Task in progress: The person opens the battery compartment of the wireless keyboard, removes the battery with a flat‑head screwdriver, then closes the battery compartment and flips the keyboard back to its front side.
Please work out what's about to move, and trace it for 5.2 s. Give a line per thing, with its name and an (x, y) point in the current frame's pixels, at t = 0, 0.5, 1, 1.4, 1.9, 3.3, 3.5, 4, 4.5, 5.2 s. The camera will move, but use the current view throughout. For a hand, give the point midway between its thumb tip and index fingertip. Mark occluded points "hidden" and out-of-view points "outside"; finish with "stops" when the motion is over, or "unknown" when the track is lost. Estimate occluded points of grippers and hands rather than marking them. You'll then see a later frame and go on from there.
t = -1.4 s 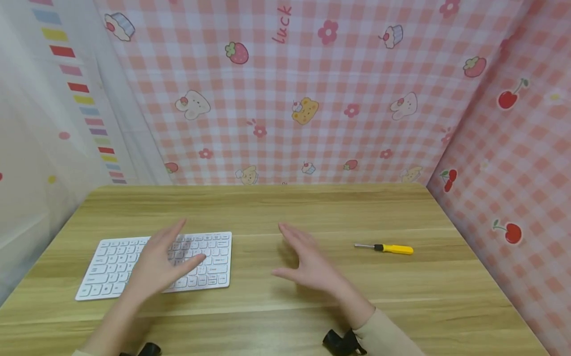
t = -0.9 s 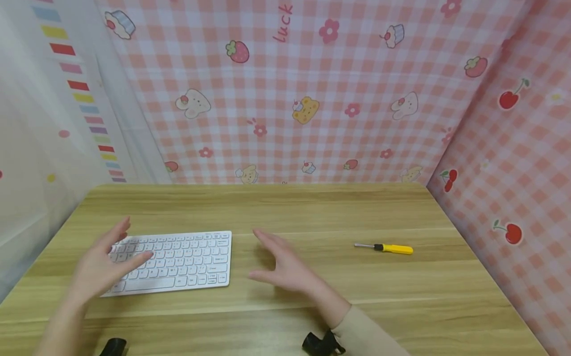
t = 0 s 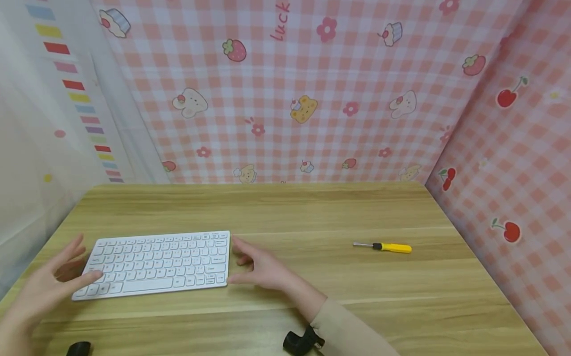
white wireless keyboard: (155, 264) (155, 264) (168, 261) (192, 252) (238, 249) (273, 257) stops
left hand: (99, 248) (100, 259) (113, 261) (135, 254) (180, 250) (215, 257) (216, 257) (220, 249) (261, 238) (320, 249)
right hand: (231, 253) (228, 253) (236, 250) (261, 244) (301, 243) (329, 252) (329, 252) (329, 251) (329, 252) (331, 247)

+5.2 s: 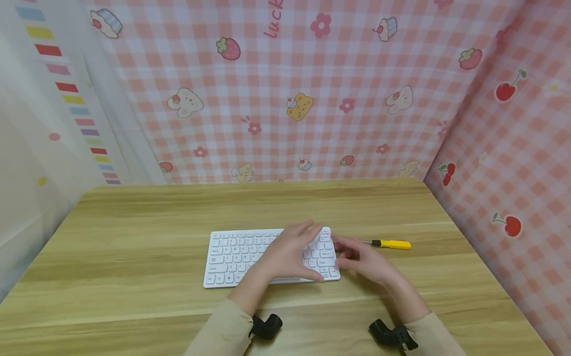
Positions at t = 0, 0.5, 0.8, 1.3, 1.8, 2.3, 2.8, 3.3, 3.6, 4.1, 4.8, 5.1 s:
white wireless keyboard: (272, 257) (272, 257) (272, 257) (271, 257) (274, 244) (282, 230) (291, 216) (295, 205) (299, 206) (301, 209) (294, 229) (291, 237)
left hand: (319, 247) (329, 252) (329, 256) (330, 257) (333, 236) (327, 209) (308, 186) (291, 176) (284, 172) (271, 182) (243, 218) (238, 229)
right hand: (330, 245) (349, 222) (356, 217) (361, 215) (360, 215) (349, 219) (328, 227) (320, 231) (321, 229) (334, 227) (345, 225) (343, 228)

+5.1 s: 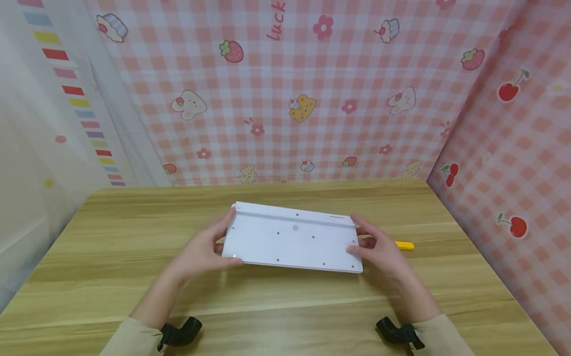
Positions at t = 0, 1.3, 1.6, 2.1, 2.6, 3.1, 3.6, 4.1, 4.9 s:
white wireless keyboard: (294, 238) (280, 259) (279, 261) stops
small white battery cover: (336, 217) (318, 233) (317, 234) stops
left hand: (241, 231) (224, 255) (223, 257) (222, 257) (221, 261) (221, 255) (242, 238) (265, 234) (275, 237)
right hand: (345, 229) (331, 246) (330, 245) (329, 245) (329, 245) (329, 245) (321, 235) (313, 232) (313, 234)

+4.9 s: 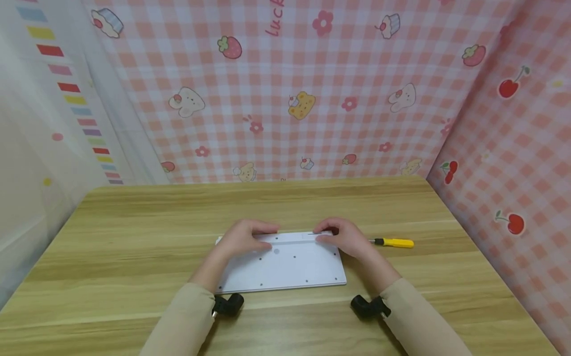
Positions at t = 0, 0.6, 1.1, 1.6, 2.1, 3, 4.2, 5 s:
small white battery cover: (311, 235) (312, 235) (311, 236) (312, 236) (313, 236) (349, 215) stops
right hand: (313, 232) (312, 232) (313, 232) (312, 232) (313, 231) (344, 211) (346, 207) (368, 223)

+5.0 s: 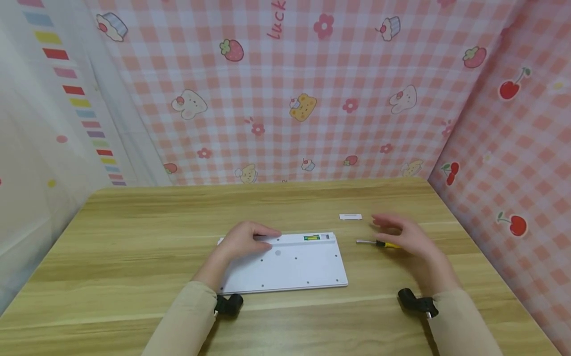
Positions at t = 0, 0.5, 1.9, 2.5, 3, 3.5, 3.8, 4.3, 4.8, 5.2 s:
yellow-handled screwdriver: (388, 244) (388, 244) (390, 242) (393, 237) (381, 221) (368, 218) (359, 220) (350, 221) (346, 223) (339, 222)
right hand: (369, 224) (381, 238) (388, 241) (392, 236) (382, 223) (372, 218) (362, 216) (352, 215) (347, 218) (341, 216)

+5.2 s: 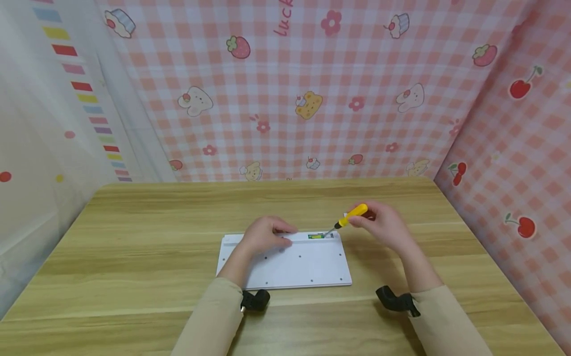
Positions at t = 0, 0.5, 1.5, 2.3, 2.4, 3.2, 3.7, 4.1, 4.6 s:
yellow-handled screwdriver: (344, 221) (341, 218) (352, 223) (353, 224) (353, 224) (353, 224) (352, 221) (363, 217) (396, 228)
right hand: (346, 215) (339, 214) (354, 215) (355, 216) (355, 216) (355, 218) (356, 214) (366, 212) (395, 223)

